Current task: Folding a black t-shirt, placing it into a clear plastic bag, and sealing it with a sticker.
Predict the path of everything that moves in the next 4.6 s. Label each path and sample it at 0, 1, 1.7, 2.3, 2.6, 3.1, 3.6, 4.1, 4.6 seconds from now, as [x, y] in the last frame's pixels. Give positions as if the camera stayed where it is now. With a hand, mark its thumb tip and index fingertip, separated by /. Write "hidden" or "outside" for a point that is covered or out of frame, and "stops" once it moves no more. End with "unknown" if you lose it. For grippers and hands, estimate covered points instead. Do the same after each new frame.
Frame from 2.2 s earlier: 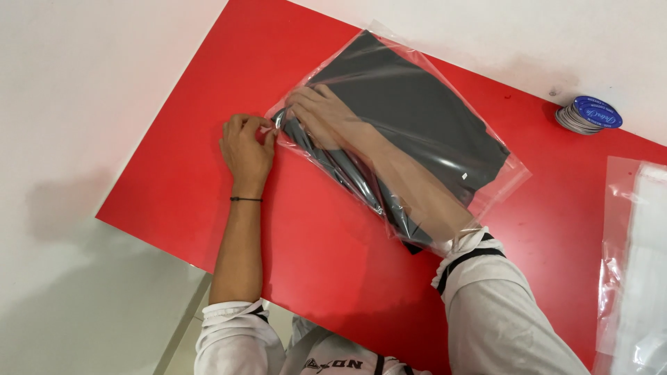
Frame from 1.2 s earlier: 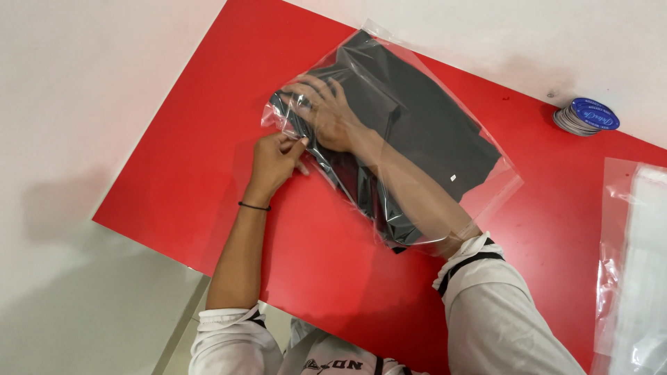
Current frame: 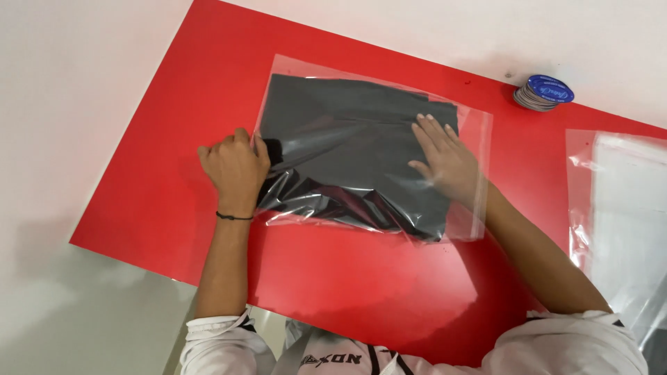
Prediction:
folded black t-shirt: [356, 154] [368, 156] [366, 138] [359, 142] [357, 142] [361, 150] [359, 157] [363, 157] [363, 160]
clear plastic bag: [367, 152] [378, 161] [376, 140] [370, 140] [368, 140] [369, 149] [367, 156] [372, 162] [378, 174]
left hand: [259, 139]/[249, 148] [317, 155]/[310, 131] [379, 163]/[382, 160] [368, 158]/[373, 157] [366, 157]/[368, 154] [319, 146]/[327, 129] [302, 153]/[296, 126] [339, 206]/[330, 132] [326, 157]/[314, 124]
right hand: [408, 165]/[413, 128] [470, 227]/[464, 229] [482, 164]/[491, 161] [442, 145]/[455, 130] [444, 144]/[450, 137] [458, 173]/[461, 171] [466, 191]/[467, 184] [489, 167]/[466, 173] [500, 241]/[480, 237]

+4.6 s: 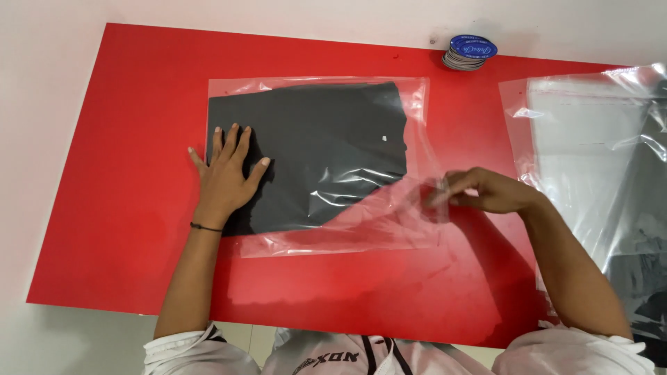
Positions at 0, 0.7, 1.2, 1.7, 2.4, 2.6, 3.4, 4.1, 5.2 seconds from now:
blue oval sticker: [473, 46] [473, 46] [473, 46] [473, 46] [470, 46] [473, 45] [442, 130] [412, 167] [431, 143]
left hand: [267, 159]/[250, 129] [287, 159]/[266, 125] [294, 161]/[267, 125] [287, 160]/[258, 128] [319, 162]/[303, 123] [319, 162]/[303, 124] [305, 150]/[305, 128] [289, 146]/[292, 117] [349, 137]/[352, 128]
right hand: [452, 204]/[432, 204] [380, 184]/[375, 136] [394, 182]/[380, 168] [376, 207]/[362, 164] [494, 43]/[499, 55] [485, 47]/[494, 53] [455, 117]/[452, 117] [410, 150]/[396, 148] [421, 113]/[412, 116]

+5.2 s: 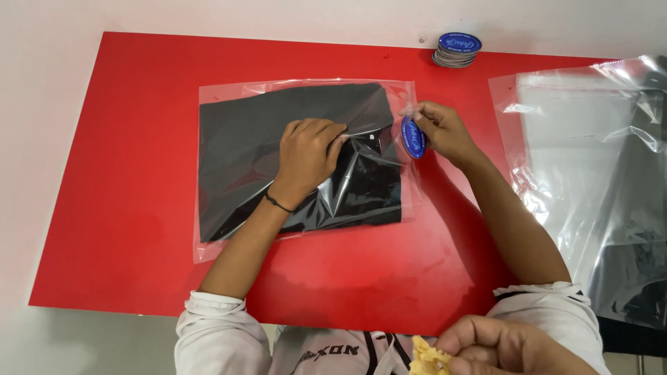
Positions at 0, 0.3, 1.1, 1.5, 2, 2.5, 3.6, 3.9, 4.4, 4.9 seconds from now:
folded black t-shirt: [302, 159] [301, 160] [300, 161] [300, 163] [301, 161] [301, 160] [296, 159] [314, 162] [326, 163] [348, 180]
clear plastic bag: [307, 164] [307, 163] [308, 164] [309, 165] [312, 166] [313, 165] [302, 159] [325, 160] [333, 161] [352, 173]
blue oval sticker: [413, 138] [415, 128] [391, 131] [358, 168] [358, 168] [358, 168] [355, 160] [354, 131] [360, 124] [356, 126]
left hand: [343, 137]/[345, 128] [342, 137]/[344, 129] [339, 137]/[343, 128] [339, 139]/[341, 129] [343, 135]/[340, 120] [302, 123]/[296, 93] [288, 119]/[271, 95] [279, 116]/[261, 112] [296, 122]/[291, 100] [284, 112]/[263, 108]
right hand: [413, 111]/[404, 114] [425, 105]/[415, 101] [418, 109]/[412, 101] [398, 125]/[397, 114] [392, 120]/[380, 115] [437, 144]/[449, 120] [392, 201]/[381, 182] [435, 152]/[410, 122] [428, 153]/[405, 151] [434, 133]/[449, 100]

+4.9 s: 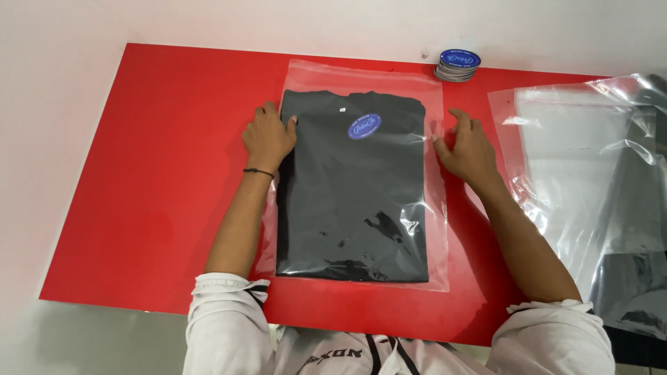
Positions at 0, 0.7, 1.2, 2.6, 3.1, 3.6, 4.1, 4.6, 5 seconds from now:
folded black t-shirt: [352, 185] [352, 187] [351, 184] [352, 178] [354, 181] [355, 181] [357, 178] [358, 172] [358, 172]
blue oval sticker: [364, 126] [362, 129] [360, 124] [359, 112] [369, 115] [367, 119] [364, 111] [364, 104] [368, 102]
left hand: [292, 119]/[273, 115] [290, 88]/[285, 95] [281, 87]/[276, 78] [287, 83]/[289, 82] [291, 86]/[288, 93] [289, 82]/[288, 83] [292, 92]/[289, 88] [300, 85]/[298, 71] [354, 115]/[342, 90]
right hand: [437, 142]/[451, 111] [435, 107]/[437, 106] [441, 97]/[443, 76] [446, 93]/[442, 82] [447, 101]/[445, 90] [444, 93]/[443, 93] [425, 93]/[427, 83] [369, 130]/[385, 92] [376, 125]/[394, 89]

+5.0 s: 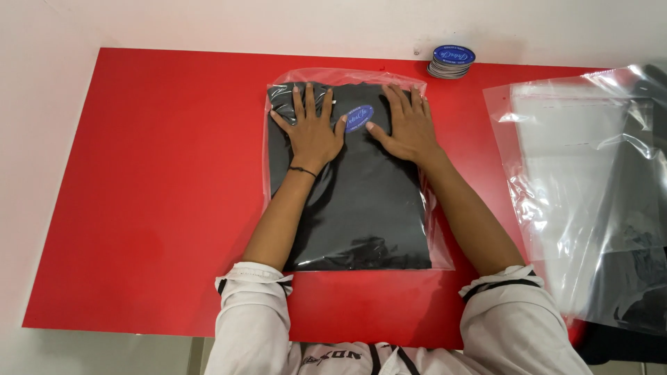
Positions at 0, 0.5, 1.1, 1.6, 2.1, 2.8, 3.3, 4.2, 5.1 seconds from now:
folded black t-shirt: [350, 177] [350, 176] [288, 165] [290, 167] [290, 167] [287, 163] [282, 164] [295, 170] [294, 166]
clear plastic bag: [353, 172] [353, 170] [283, 160] [294, 164] [295, 168] [290, 165] [287, 166] [298, 168] [299, 164]
blue oval sticker: [356, 119] [356, 119] [299, 111] [300, 111] [304, 114] [304, 111] [301, 113] [315, 116] [312, 114]
left hand: [343, 118]/[330, 92] [343, 119]/[307, 86] [266, 98]/[242, 63] [214, 72]/[207, 77] [213, 66]/[198, 74] [218, 60]/[217, 66] [215, 55]/[208, 63] [220, 59]/[218, 60] [238, 47]/[236, 36]
right hand: [366, 129]/[384, 89] [373, 129]/[393, 91] [350, 195]/[345, 157] [370, 80]/[386, 65] [381, 87]/[388, 72] [367, 78]/[367, 77] [371, 82]/[367, 67] [374, 97]/[373, 87] [374, 91]/[372, 80]

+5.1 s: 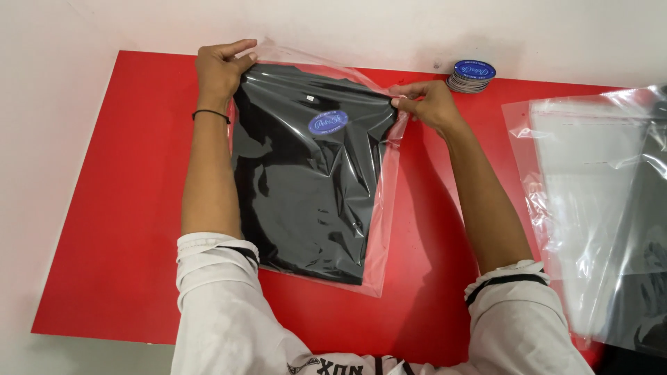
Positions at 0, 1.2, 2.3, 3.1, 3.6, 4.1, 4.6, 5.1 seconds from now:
folded black t-shirt: [307, 175] [304, 178] [316, 176] [297, 173] [219, 168] [169, 152] [165, 149] [158, 147]
clear plastic bag: [313, 173] [307, 179] [314, 176] [297, 173] [219, 168] [172, 152] [167, 149] [162, 146]
blue oval sticker: [328, 123] [326, 126] [326, 123] [319, 119] [241, 117] [191, 103] [185, 102] [179, 98]
left hand: [258, 55]/[256, 44] [256, 83]/[244, 77] [268, 85]/[248, 71] [310, 111]/[290, 81] [232, 108]/[206, 71] [179, 121]/[142, 108] [169, 116]/[136, 100] [230, 202]/[196, 144]
right hand: [392, 103]/[390, 92] [393, 109]/[394, 98] [383, 96]/[390, 91] [344, 137]/[364, 97] [263, 136]/[290, 97] [215, 120]/[240, 83] [223, 132]/[239, 89] [223, 133]/[239, 91]

